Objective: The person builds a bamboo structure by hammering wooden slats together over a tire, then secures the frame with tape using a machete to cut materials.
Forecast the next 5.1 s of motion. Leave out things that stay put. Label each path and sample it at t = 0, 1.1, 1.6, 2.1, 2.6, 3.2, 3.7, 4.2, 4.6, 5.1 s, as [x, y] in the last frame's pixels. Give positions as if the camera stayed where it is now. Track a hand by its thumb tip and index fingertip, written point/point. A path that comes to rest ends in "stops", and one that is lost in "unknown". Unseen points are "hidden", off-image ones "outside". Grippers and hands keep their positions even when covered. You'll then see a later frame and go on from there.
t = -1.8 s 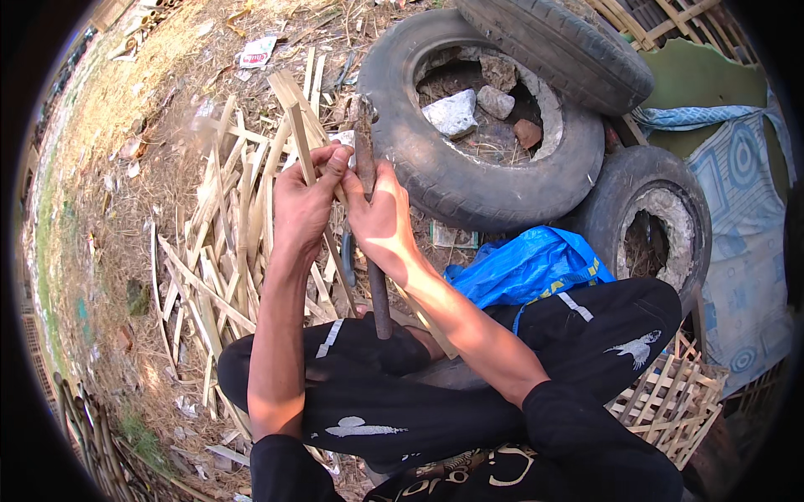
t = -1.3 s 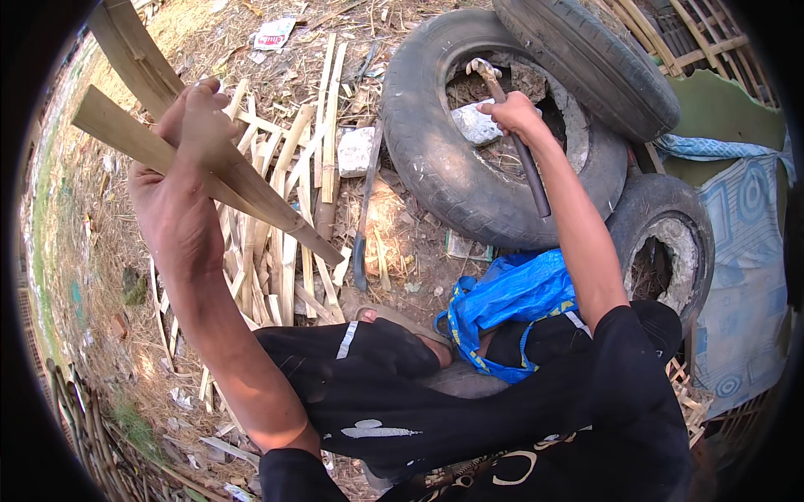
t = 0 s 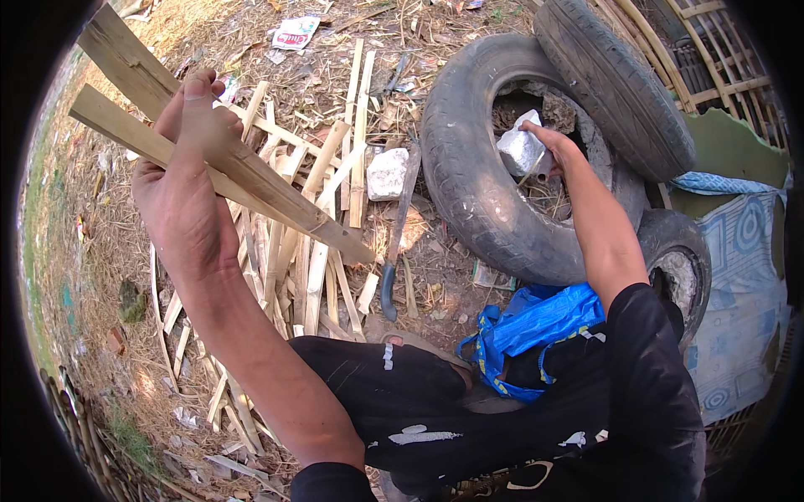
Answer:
rusty claw hammer: [538, 161] [531, 173] [530, 184] [535, 185] [539, 181] [540, 182] [545, 174] [563, 153] [597, 274] [589, 276]
large white stone chunk: [520, 146] [532, 222] stops
narrow bamboo slat: [220, 182] [245, 203] [256, 198] [284, 214] [302, 183] [277, 163] [295, 218] [289, 205] [278, 205] [297, 198]
wide bamboo slat: [239, 158] [252, 175] [265, 169] [288, 177] [322, 190] [301, 177] [310, 194] [305, 189] [308, 199] [322, 193]
left hand: [199, 81]/[207, 82] [229, 96]/[231, 90] [252, 95]/[255, 90] [284, 93]/[280, 92] [338, 85]/[323, 81] [327, 93]/[315, 87] [306, 96]/[293, 90] [283, 95]/[278, 88] [283, 103]/[277, 91] [323, 92]/[309, 84]
right hand: [520, 129]/[534, 148] [534, 222]/[564, 187] [525, 201]/[555, 196] [532, 195]/[555, 199] [535, 193]/[558, 198] [536, 191]/[560, 195] [545, 188]/[557, 194] [565, 162]/[564, 179] [595, 228]/[584, 262] [590, 229]/[580, 267]

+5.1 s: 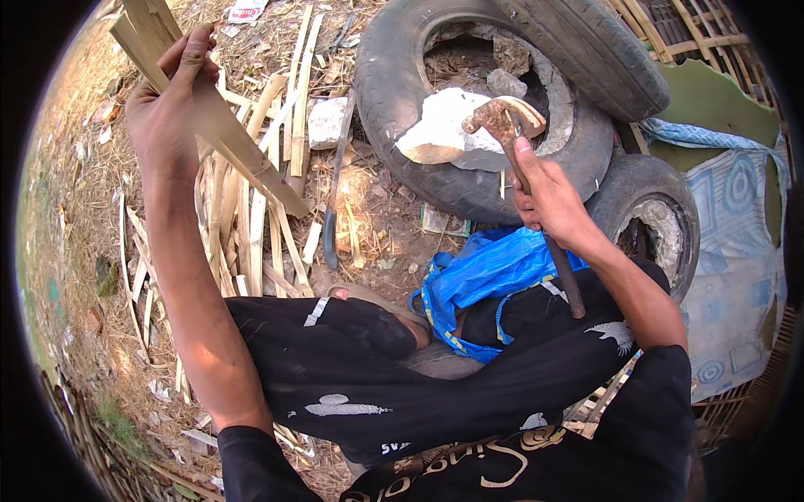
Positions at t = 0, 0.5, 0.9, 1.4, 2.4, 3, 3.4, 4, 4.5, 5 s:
rusty claw hammer: [533, 195] [520, 127] [510, 126] [572, 128] [579, 196] [733, 194] [720, 242] [608, 256] [591, 250] [584, 236]
narrow bamboo slat: [195, 125] [211, 136] [202, 148] [200, 151] [349, 221] hidden hidden [330, 254] [442, 143] [377, 231]
wide bamboo slat: [216, 119] [217, 115] [213, 136] [205, 144] [540, 164] [729, 198] [709, 195] [588, 250] [569, 246] [571, 233]
left hand: [205, 34]/[205, 34] [214, 35]/[219, 39] [201, 52]/[206, 53] [241, 29]/[246, 35] [371, 16]/[413, 38] unknown
right hand: [523, 136]/[523, 187] [481, 155]/[496, 121] [472, 167]/[494, 129] [518, 114]/[544, 147] [545, 156]/[524, 144] [746, 126]/[709, 124] [716, 211]/[694, 214] [582, 217]/[573, 232] [556, 215]/[552, 231] [567, 195]/[553, 209]

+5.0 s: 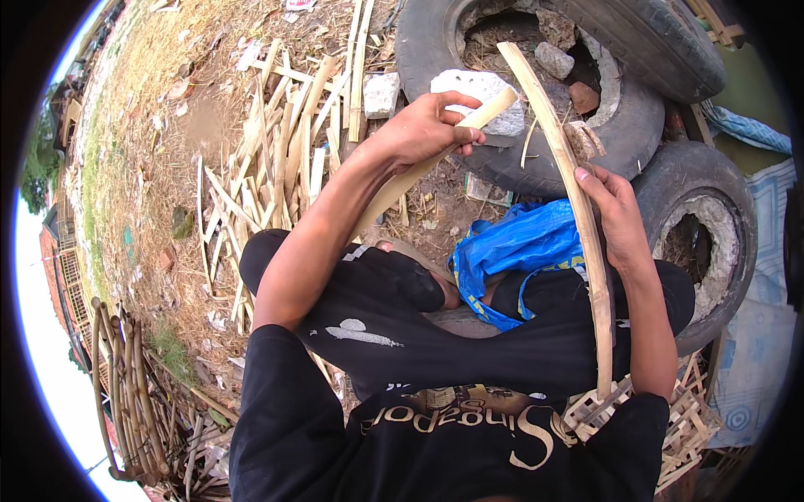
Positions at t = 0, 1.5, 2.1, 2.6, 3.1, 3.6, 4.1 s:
rusty claw hammer: [598, 213] [600, 195] [478, 102] [466, 104] [512, 81] [555, 128] [514, 68]
narrow bamboo slat: [396, 188] [363, 173] [358, 179] [352, 185] [359, 176] [334, 173] [334, 177]
wide bamboo slat: [580, 207] [555, 236] [546, 230] [545, 227] [551, 234] [556, 226] [550, 221]
left hand: [478, 138]/[479, 112] [439, 119]/[449, 115] [446, 118]/[449, 113] [442, 116]/[453, 110] [442, 112]/[445, 107] [437, 111]/[441, 94] [441, 111]/[445, 95]
right hand: [579, 167]/[568, 182] [547, 157]/[576, 167] [464, 114]/[455, 89] [454, 118]/[444, 95] [474, 101]/[474, 87] [507, 115]/[527, 112] [496, 83]/[509, 72]

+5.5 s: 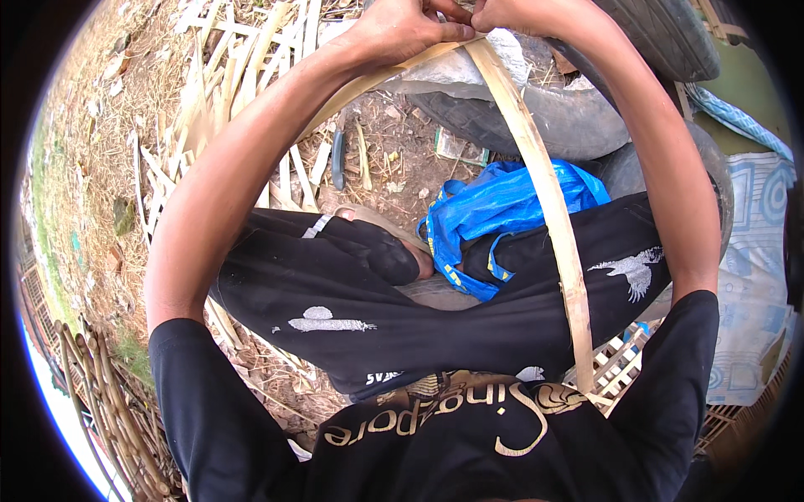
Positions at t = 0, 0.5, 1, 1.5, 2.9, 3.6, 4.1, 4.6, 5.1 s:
rusty claw hammer: [572, 53] [560, 42] [586, 86] [561, 114] [544, 98] stops
narrow bamboo slat: [333, 107] [336, 104] [345, 115] [347, 117] [346, 140] [348, 132] [345, 127] [341, 135] [357, 129]
wide bamboo slat: [554, 207] [553, 202] [536, 195] [536, 195] [536, 195] [536, 195] [534, 199] [537, 198] [527, 176]
left hand: [472, 30]/[458, 22] [480, 37]/[462, 25] [474, 36]/[467, 28] [480, 36]/[474, 28] [476, 45]/[472, 32] [475, 43]/[472, 34] [484, 40]/[472, 27] [484, 39]/[473, 29] [482, 43]/[472, 36]
right hand: [477, 22]/outside [477, 23]/outside outside/[526, 26] [543, 8]/[528, 59] [492, 23]/[510, 53] [488, 37]/[513, 62] [488, 34]/[515, 60] [495, 20]/[517, 51] [497, 21]/[518, 52]

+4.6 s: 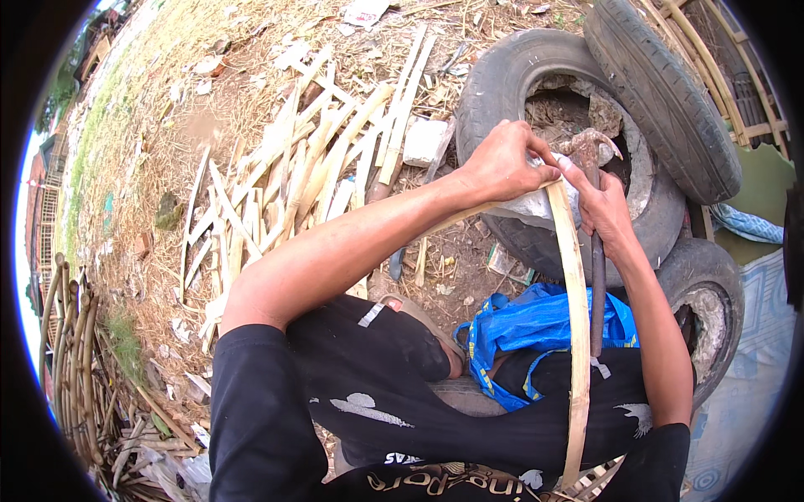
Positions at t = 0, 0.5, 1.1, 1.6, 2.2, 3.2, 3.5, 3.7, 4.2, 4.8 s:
narrow bamboo slat: [421, 236] [434, 234] [386, 243] [408, 232] [404, 232] [385, 234] stops
wide bamboo slat: [579, 320] [574, 302] [574, 298] [580, 303] [579, 328] stops
left hand: [557, 178]/[548, 165] [553, 181]/[546, 171] outside/[458, 19] unknown

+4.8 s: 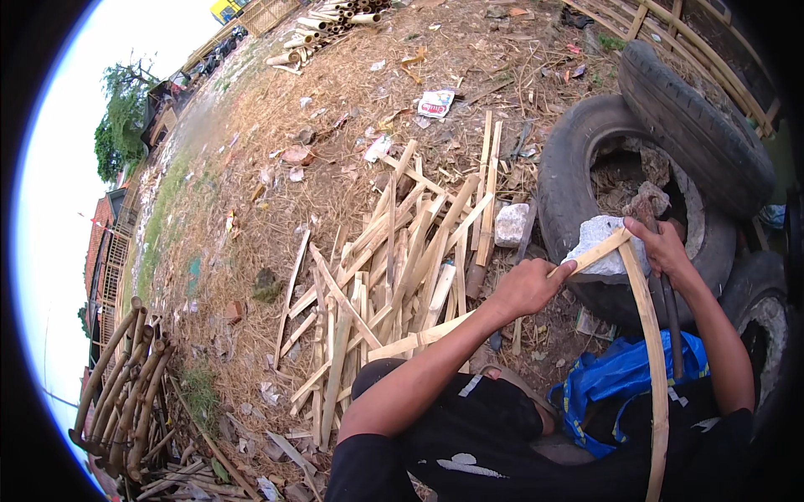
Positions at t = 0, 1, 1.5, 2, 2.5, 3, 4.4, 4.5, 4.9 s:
narrow bamboo slat: [490, 307] [490, 307] [505, 298] [510, 295] [519, 305] [527, 299] [510, 301] stops
machete with dark handle: [519, 257] [519, 257] [519, 257] [519, 257] [519, 257] [552, 265] [222, 262] [223, 263] [229, 261]
left hand: [573, 264]/[543, 292] [572, 263]/[545, 291] [555, 253]/[530, 279] [479, 327]/[469, 333] [492, 311]/[484, 306] [503, 288]/[483, 287] [313, 232]/[320, 253] [315, 232]/[321, 252] [323, 230]/[328, 246]

